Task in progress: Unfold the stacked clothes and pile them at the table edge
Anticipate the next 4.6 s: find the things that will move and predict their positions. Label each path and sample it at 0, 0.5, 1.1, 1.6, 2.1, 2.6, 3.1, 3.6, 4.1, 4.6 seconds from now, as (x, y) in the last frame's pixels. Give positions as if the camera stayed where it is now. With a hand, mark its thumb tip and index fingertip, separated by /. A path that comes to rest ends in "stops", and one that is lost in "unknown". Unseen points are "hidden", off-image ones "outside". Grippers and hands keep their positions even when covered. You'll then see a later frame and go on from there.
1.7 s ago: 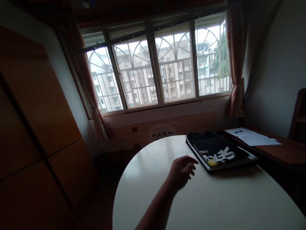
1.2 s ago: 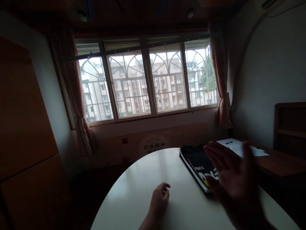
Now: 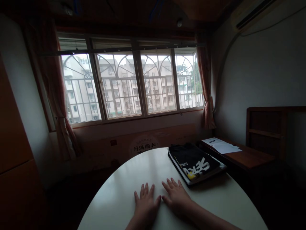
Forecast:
left hand: (158, 197)/(153, 186) (157, 194)/(153, 186) (153, 193)/(150, 185) (150, 190)/(147, 182) (148, 189)/(145, 181) stops
right hand: (162, 198)/(162, 183) (163, 198)/(162, 185) (162, 196)/(161, 185) (162, 190)/(164, 196) (165, 187)/(162, 198) (166, 192)/(167, 204) (166, 191)/(168, 204) (166, 193)/(169, 205) (165, 193)/(160, 190) (169, 177)/(166, 167)

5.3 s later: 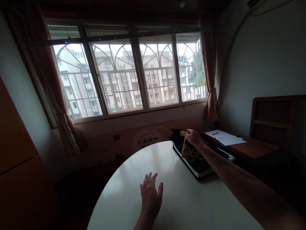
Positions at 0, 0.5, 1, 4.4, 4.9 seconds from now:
black T-shirt with white and yellow print: (192, 149) (187, 171) (179, 201) (142, 181) (135, 189)
left hand: (159, 184)/(156, 175) (157, 180)/(147, 165) (166, 187)/(169, 180) (129, 208)/(132, 199) (125, 221)/(133, 205)

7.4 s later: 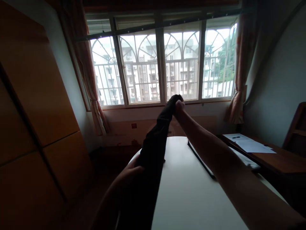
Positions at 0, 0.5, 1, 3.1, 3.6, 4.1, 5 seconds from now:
plain black garment: (152, 157) (146, 170) (151, 169) stops
off-white garment: (246, 161) (246, 161) (229, 154) (141, 164) (141, 166) (145, 162) (150, 157)
left hand: (148, 170)/(152, 159) (142, 184)/(141, 168) (166, 184)/(164, 166) (139, 180)/(147, 168) (148, 159)/(145, 155) unknown

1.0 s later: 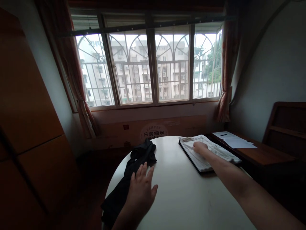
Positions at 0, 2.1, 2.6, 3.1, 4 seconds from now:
off-white garment: (213, 152) (129, 167) (130, 169) (134, 165) (141, 159)
left hand: (154, 185)/(153, 167) (128, 183)/(137, 171) (138, 161)/(136, 157) unknown
right hand: (191, 147)/(194, 146) (177, 139)/(178, 137) (188, 153)/(191, 148) (190, 153)/(190, 150) (189, 153)/(189, 150)

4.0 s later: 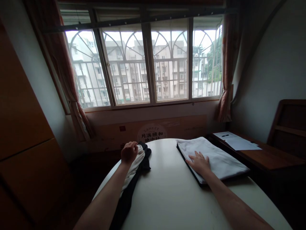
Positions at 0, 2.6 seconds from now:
white garment: (214, 159) (188, 189)
left hand: (137, 148)/(138, 147) outside
right hand: (188, 160)/(189, 156) (190, 169)/(182, 157)

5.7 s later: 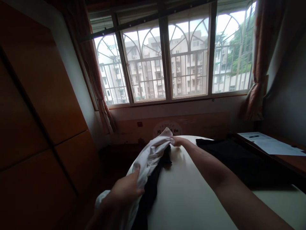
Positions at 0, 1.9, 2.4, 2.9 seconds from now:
white garment: (146, 163) (139, 203) stops
solid black garment: (241, 161) hidden outside outside
left hand: (141, 190)/(139, 166) (262, 172)/(239, 160) outside/(224, 214) (199, 221)/(199, 220)

